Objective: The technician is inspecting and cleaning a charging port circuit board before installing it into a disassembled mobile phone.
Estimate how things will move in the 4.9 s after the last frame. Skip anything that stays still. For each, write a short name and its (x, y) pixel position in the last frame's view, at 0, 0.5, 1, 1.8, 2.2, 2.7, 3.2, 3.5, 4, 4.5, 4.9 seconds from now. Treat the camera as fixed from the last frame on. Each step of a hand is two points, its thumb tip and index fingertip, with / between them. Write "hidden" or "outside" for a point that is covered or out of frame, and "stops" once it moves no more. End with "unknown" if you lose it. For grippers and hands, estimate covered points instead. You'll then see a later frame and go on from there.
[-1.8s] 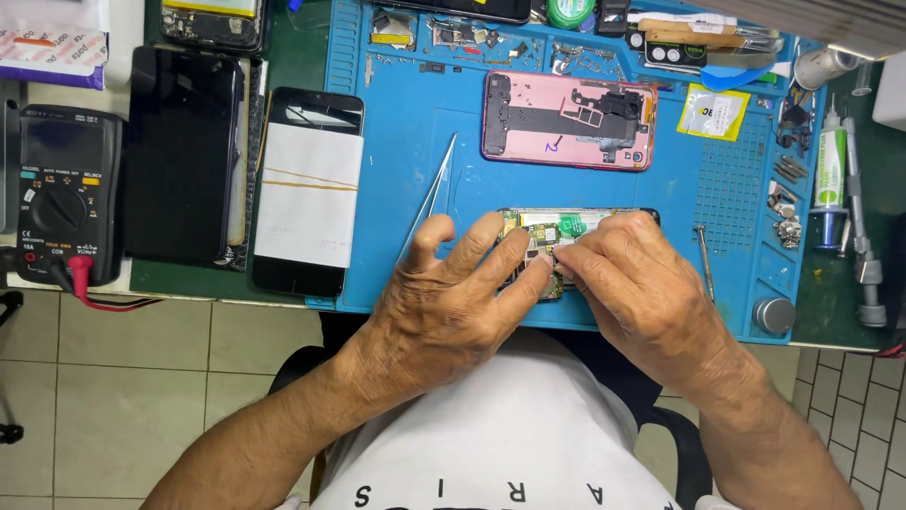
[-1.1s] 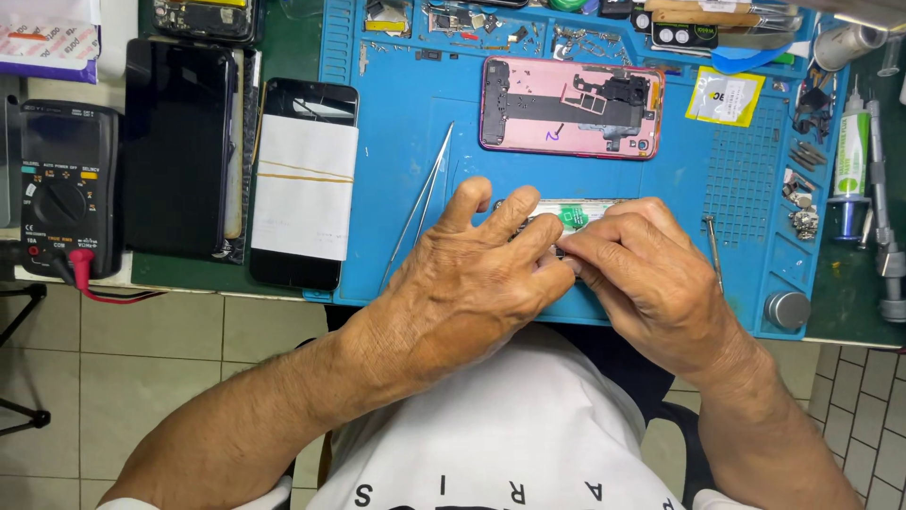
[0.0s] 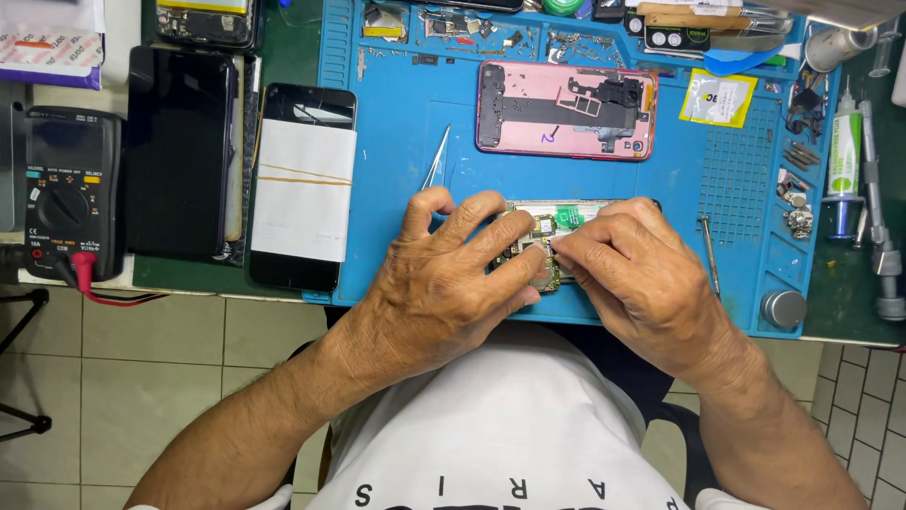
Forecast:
small phone circuit board: (537, 255) (541, 256) (541, 255) (570, 276) (581, 288) (579, 293) (525, 298) (498, 277) (497, 270) stops
left hand: (541, 282)/(528, 257) (544, 280)/(538, 245) (545, 279)/(533, 237) (579, 296)/(563, 252) (593, 317)/(557, 274) (593, 327)/(553, 279) (521, 308)/(523, 302) (495, 275)/(493, 282) (497, 262)/(502, 256) (496, 263)/(502, 249) (486, 257)/(500, 252)
right hand: (565, 256)/(560, 244) (565, 260)/(564, 249) (568, 262)/(567, 248) (584, 285)/(585, 269) (600, 296)/(597, 288) (594, 301)/(591, 293) (541, 341)/(549, 299) (590, 240)/(598, 236) (583, 232)/(593, 230) (572, 228)/(585, 214) (569, 252)/(594, 261)

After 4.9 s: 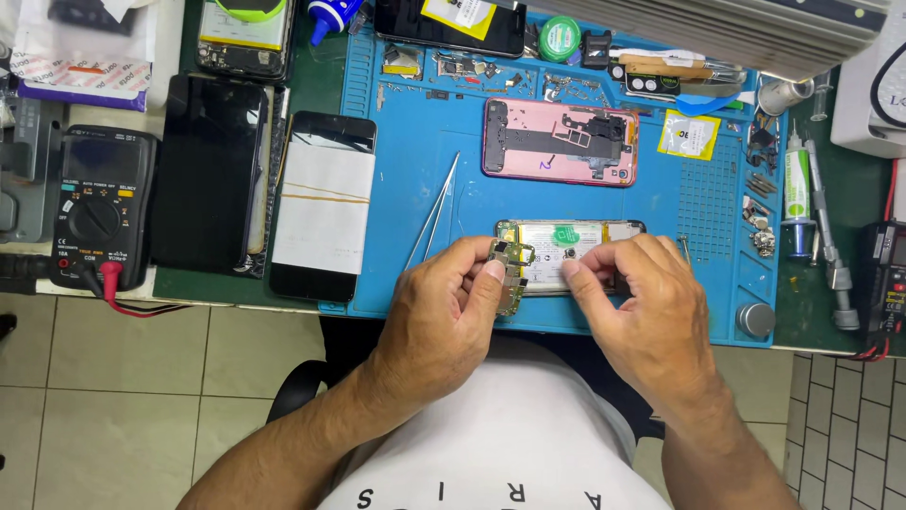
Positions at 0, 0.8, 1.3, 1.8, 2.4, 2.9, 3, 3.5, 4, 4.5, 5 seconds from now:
small phone circuit board: (508, 275) (542, 268) (541, 266) (533, 262) stops
left hand: (498, 265)/(508, 262) (539, 253)/(539, 244) (516, 252)/(521, 247) (518, 274)/(528, 270) (521, 274)/(531, 265) (525, 278)/(537, 271) (534, 282)/(541, 272) (539, 283)/(546, 270) (544, 292)/(549, 273) (532, 282)/(545, 264) (533, 280)/(541, 268)
right hand: (567, 265)/(590, 272) (588, 269)/(575, 252) (573, 275)/(569, 261) (564, 273)/(562, 263) (559, 275)/(560, 265) (562, 275)/(560, 265) (564, 276)/(561, 265) stops

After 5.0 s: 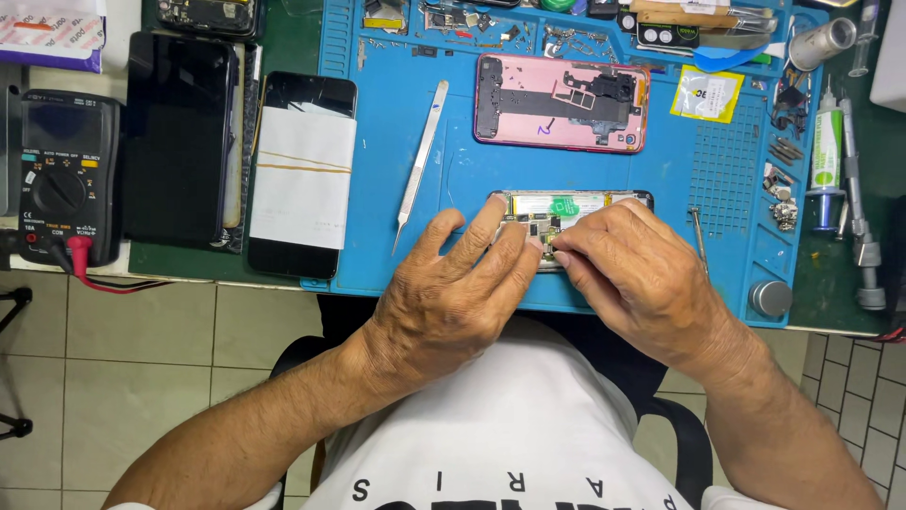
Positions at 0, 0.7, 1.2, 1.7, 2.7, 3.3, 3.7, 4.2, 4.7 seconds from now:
left hand: (522, 259)/(532, 245) (526, 259)/(535, 248) (539, 278)/(542, 249) (539, 282)/(543, 248) (525, 269)/(523, 233) (513, 257)/(530, 247) (528, 264)/(541, 256) (528, 252)/(539, 247) (536, 280)/(514, 221)

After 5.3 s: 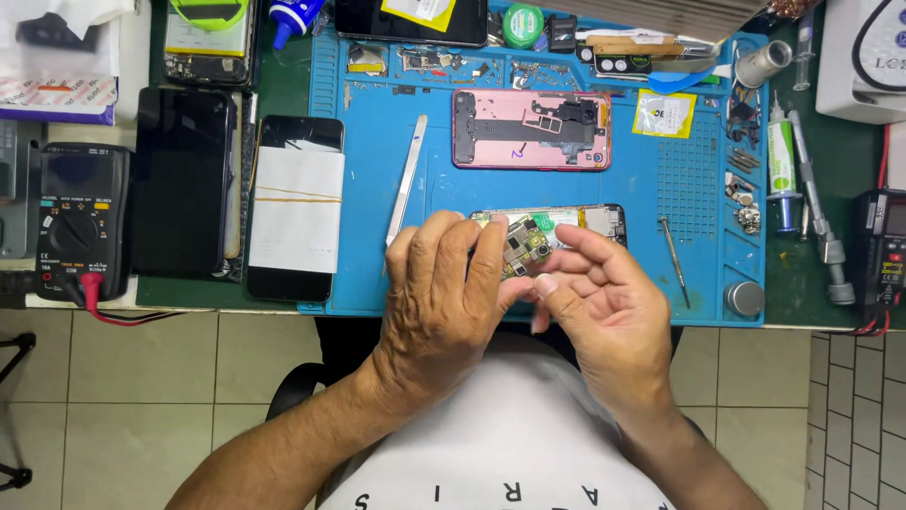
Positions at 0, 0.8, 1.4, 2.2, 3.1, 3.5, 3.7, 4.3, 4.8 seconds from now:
small phone circuit board: (522, 246) (517, 285) (518, 289) (518, 286) (521, 294) (523, 291) (520, 279) (528, 275) (536, 276)
left hand: (538, 280)/(496, 221) (509, 276)/(525, 235) (503, 274)/(521, 260) (505, 268)/(519, 257) (511, 276)/(524, 259) (509, 272)/(523, 256) (501, 260)/(513, 240) (506, 263)/(512, 240) (521, 274)/(517, 250)
right hand: (541, 282)/(559, 233) (534, 282)/(542, 233) (529, 291)/(525, 245) (529, 288)/(534, 273) (541, 282)/(541, 272) (542, 277)/(539, 266) (569, 274)/(535, 251) (558, 268)/(546, 267) (546, 276)/(538, 239)

